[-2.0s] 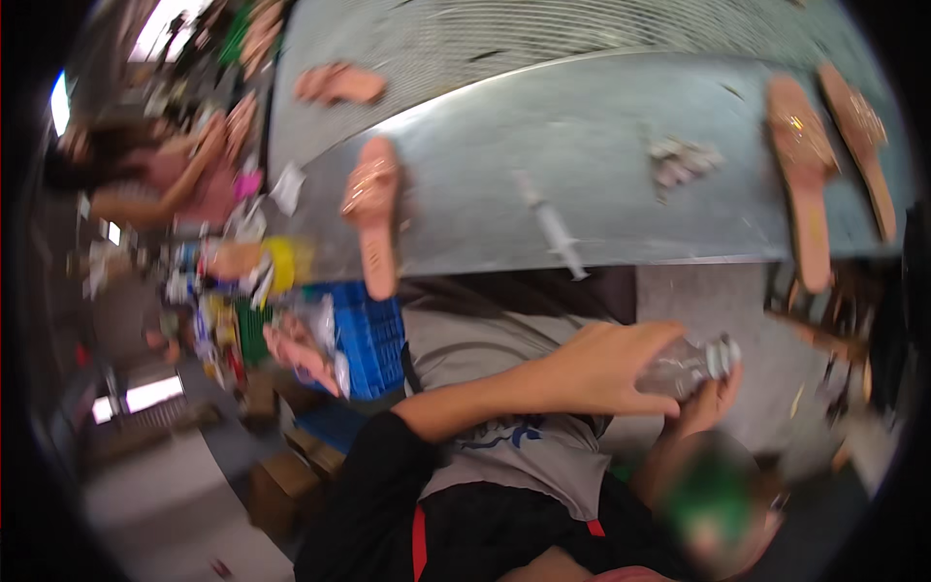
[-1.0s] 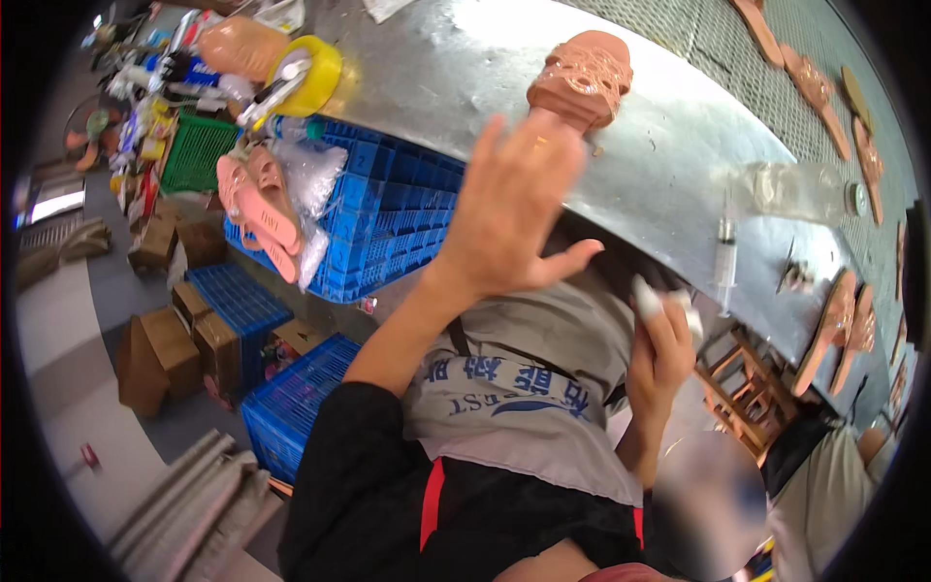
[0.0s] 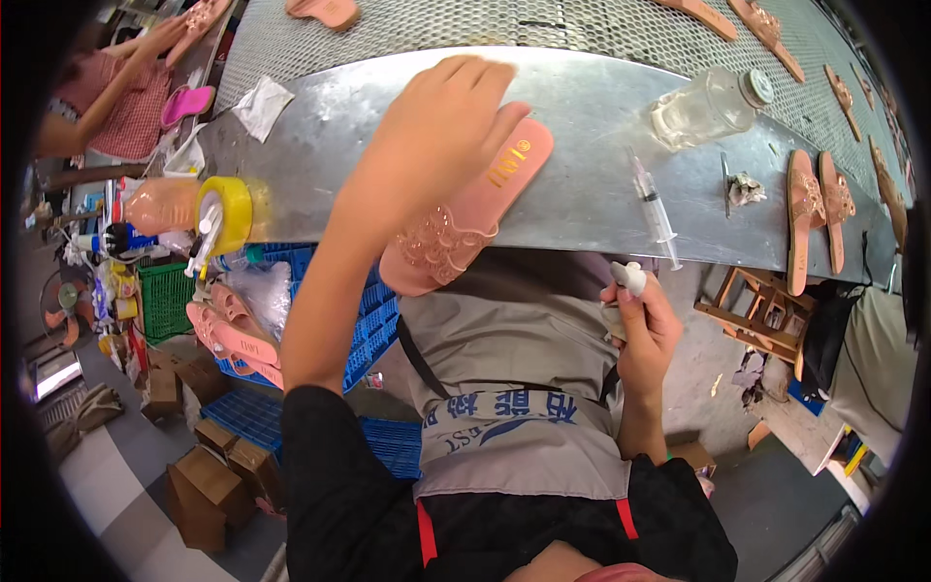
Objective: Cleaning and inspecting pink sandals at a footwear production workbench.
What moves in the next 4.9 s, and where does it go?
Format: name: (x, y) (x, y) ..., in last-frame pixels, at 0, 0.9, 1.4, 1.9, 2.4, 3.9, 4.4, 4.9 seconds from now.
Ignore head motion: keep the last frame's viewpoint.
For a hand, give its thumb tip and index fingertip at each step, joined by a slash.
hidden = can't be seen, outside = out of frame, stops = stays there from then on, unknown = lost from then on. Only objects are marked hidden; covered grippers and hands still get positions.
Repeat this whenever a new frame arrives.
white wiping cloth: (627, 279) (614, 222) (623, 232) (632, 233) (641, 238) (628, 238) (619, 207) (636, 204)
left hand: (529, 121)/(515, 64) (498, 264)/(535, 192) (503, 266)/(544, 198) (497, 267)/(541, 199) (501, 263)/(544, 200) (527, 225)/(526, 143) (530, 236)/(528, 158) (535, 229)/(533, 163)
right hand: (623, 289)/(611, 271) (584, 258)/(559, 230) (604, 275)/(580, 249) (603, 276)/(580, 250) (610, 284)/(591, 257) (597, 270)/(580, 228) (592, 234)/(575, 195) (603, 221)/(584, 188)

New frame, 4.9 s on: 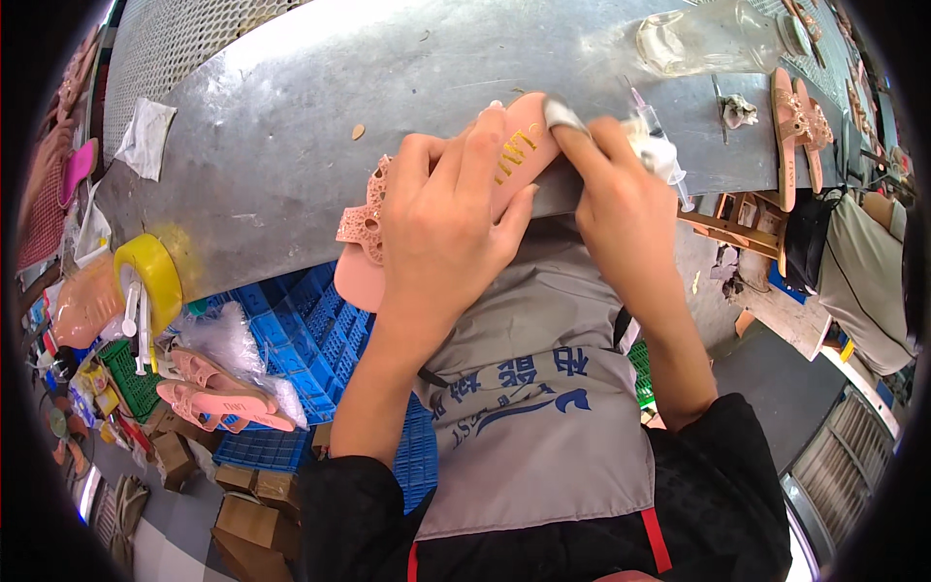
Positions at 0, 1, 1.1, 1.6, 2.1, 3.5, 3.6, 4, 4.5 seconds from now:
white wiping cloth: (628, 143) (622, 150) (638, 171) (640, 152) (638, 158) (602, 311) (592, 302) (569, 204) (565, 216)
pink sandal: (444, 199) (434, 195) (436, 196) (432, 196) (430, 196) (435, 174) (435, 174) (420, 179) (427, 188)
left hand: (512, 191)/(500, 112) (483, 228)/(524, 148) (485, 233)/(529, 154) (480, 226)/(523, 150) (492, 218)/(526, 148) (515, 209)/(560, 166) (554, 246)/(589, 212) (539, 196)/(554, 118) (534, 205)/(545, 132)
right hand: (589, 166)/(561, 130) (601, 214)/(566, 187) (618, 227)/(582, 202) (629, 209)/(589, 191) (632, 213)/(595, 194) (586, 337)/(590, 309) (583, 319)/(580, 286) (573, 199)/(549, 169) (567, 224)/(555, 186)

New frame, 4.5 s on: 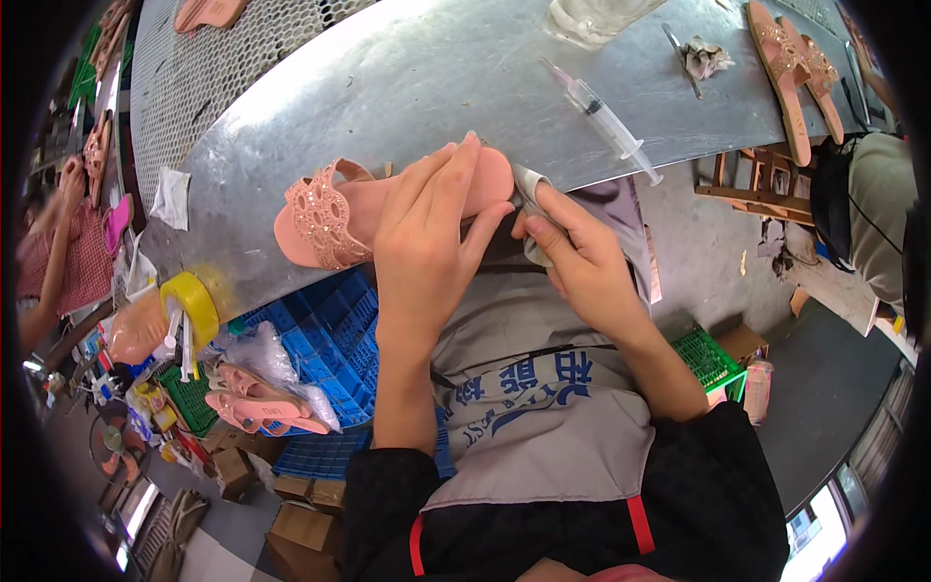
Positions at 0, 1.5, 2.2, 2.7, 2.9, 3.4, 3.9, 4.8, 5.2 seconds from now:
white wiping cloth: (532, 211) (544, 228) (531, 190) (558, 195) (552, 212) (529, 282) (519, 313) (560, 310) (619, 244)
pink sandal: (390, 208) outside outside stops
pink sandal: (255, 409) (255, 409) (250, 408) (230, 487) (208, 378) (411, 98) (402, 99) stops
right hand: (532, 219)/(520, 183) (547, 237)/(541, 224) (523, 194)/(513, 184) (530, 180)/(521, 171) (525, 189)/(514, 179) (529, 287)/(503, 282) (521, 342)/(501, 321) (590, 295)/(538, 292) (637, 188)/(605, 198)

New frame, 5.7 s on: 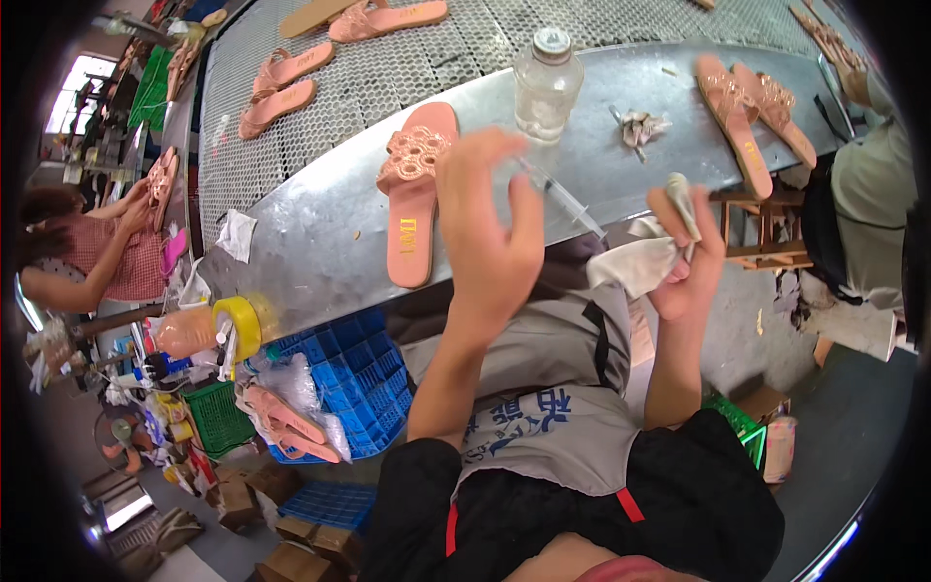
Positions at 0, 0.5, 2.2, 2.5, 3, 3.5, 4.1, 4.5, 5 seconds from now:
clear plastic bottle: (547, 87) (594, 101) (639, 320) (633, 325) (672, 205) (556, 74) (546, 92) stops
white wiping cloth: (643, 255) (699, 258) (685, 275) (683, 276) (700, 268) (673, 272) (542, 291) (565, 290) (520, 256)
pink sandal: (417, 189) (417, 189) (417, 189) (417, 189) (417, 189) (417, 189) (415, 207) (389, 256) (439, 243)
left hand: (533, 184)/(515, 145) (624, 158)/(571, 69) (668, 315)/(650, 305) (663, 319)/(647, 306) (688, 265)/(657, 156) (586, 110)/(510, 53) (417, 266)/(351, 247) (322, 199)/(333, 175) (464, 241)/(417, 208)
right hand: (700, 185)/(688, 215) (741, 228)/(725, 217) (680, 285)/(673, 264) (679, 286)/(671, 265) (704, 266)/(702, 248) (680, 267)/(677, 251) (549, 297)/(531, 284) (569, 292)/(555, 276) (525, 273)/(506, 249)

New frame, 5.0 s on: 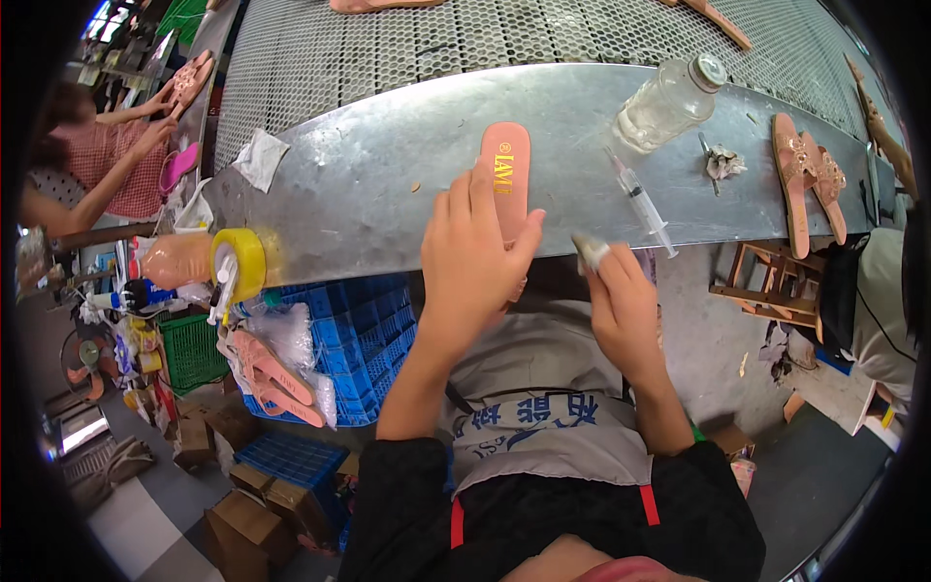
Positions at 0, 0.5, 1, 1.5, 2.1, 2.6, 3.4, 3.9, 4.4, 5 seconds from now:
white wiping cloth: (591, 252) (577, 202) (599, 209) (605, 207) (600, 194) (597, 202) (602, 194) (608, 201) (626, 205) (633, 251)
pink sandal: (502, 215) (514, 214) (520, 210) (518, 214) (518, 208) (519, 209) (519, 206) (519, 208) (515, 228) (471, 198)
left hand: (537, 221)/(493, 173) (518, 236)/(493, 179) (506, 232)/(496, 177) (510, 232)/(498, 175) (505, 231)/(495, 175) (512, 226)/(496, 172) (513, 230)/(499, 175) (510, 234)/(496, 178) (543, 233)/(519, 174) (479, 223)/(516, 196)
right hand: (590, 270)/(580, 240) (564, 237)/(559, 216) (553, 238)/(557, 227) (562, 239)/(558, 229) (548, 229)/(551, 221) (551, 236)/(554, 225) (553, 230)/(556, 218) (558, 234)/(559, 223) (621, 234)/(611, 205) (624, 288)/(616, 264)

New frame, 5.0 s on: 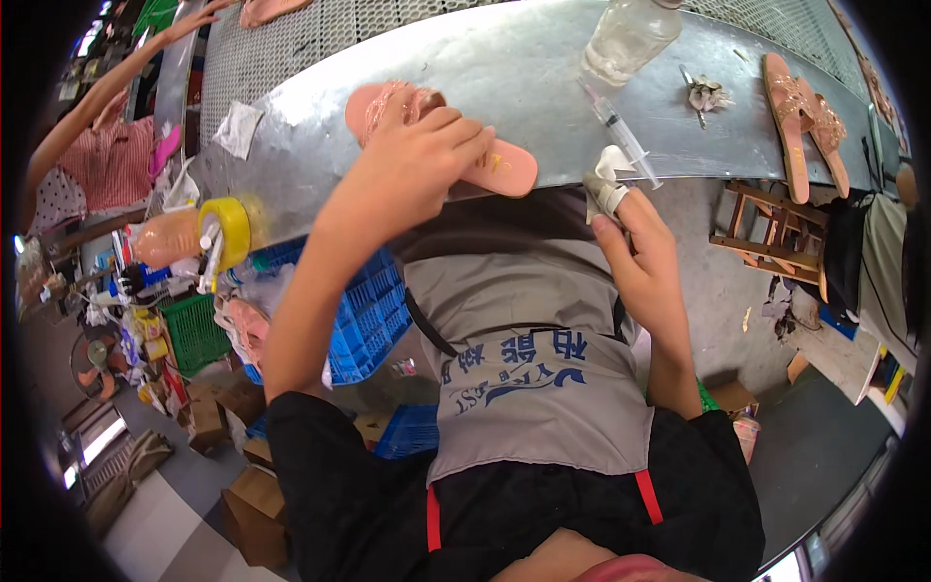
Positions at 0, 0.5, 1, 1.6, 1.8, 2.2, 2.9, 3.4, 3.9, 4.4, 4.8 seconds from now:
white wiping cloth: (608, 182) (590, 178) (592, 173) (587, 164) (592, 169) (591, 161) (570, 140) (577, 143) (592, 159) (592, 156) (625, 214)
left hand: (447, 164)/(482, 134) (446, 92)/(445, 91) (448, 92)/(446, 96) (454, 90)/(452, 91) (457, 89)/(456, 88) (457, 89)/(455, 89) (452, 87)/(448, 93) (451, 84)/(447, 90) (462, 84)/(455, 91) (463, 79)/(455, 88) (450, 82)/(447, 86)
right hand: (602, 222)/(591, 197) (582, 221)/(561, 203) (577, 221)/(557, 197) (576, 219)/(564, 203) (575, 219)/(556, 198) (584, 222)/(559, 198) (579, 212)/(555, 193) (582, 210)/(547, 185) (592, 227)/(563, 199) (597, 221)/(565, 190) (627, 277)/(608, 244)

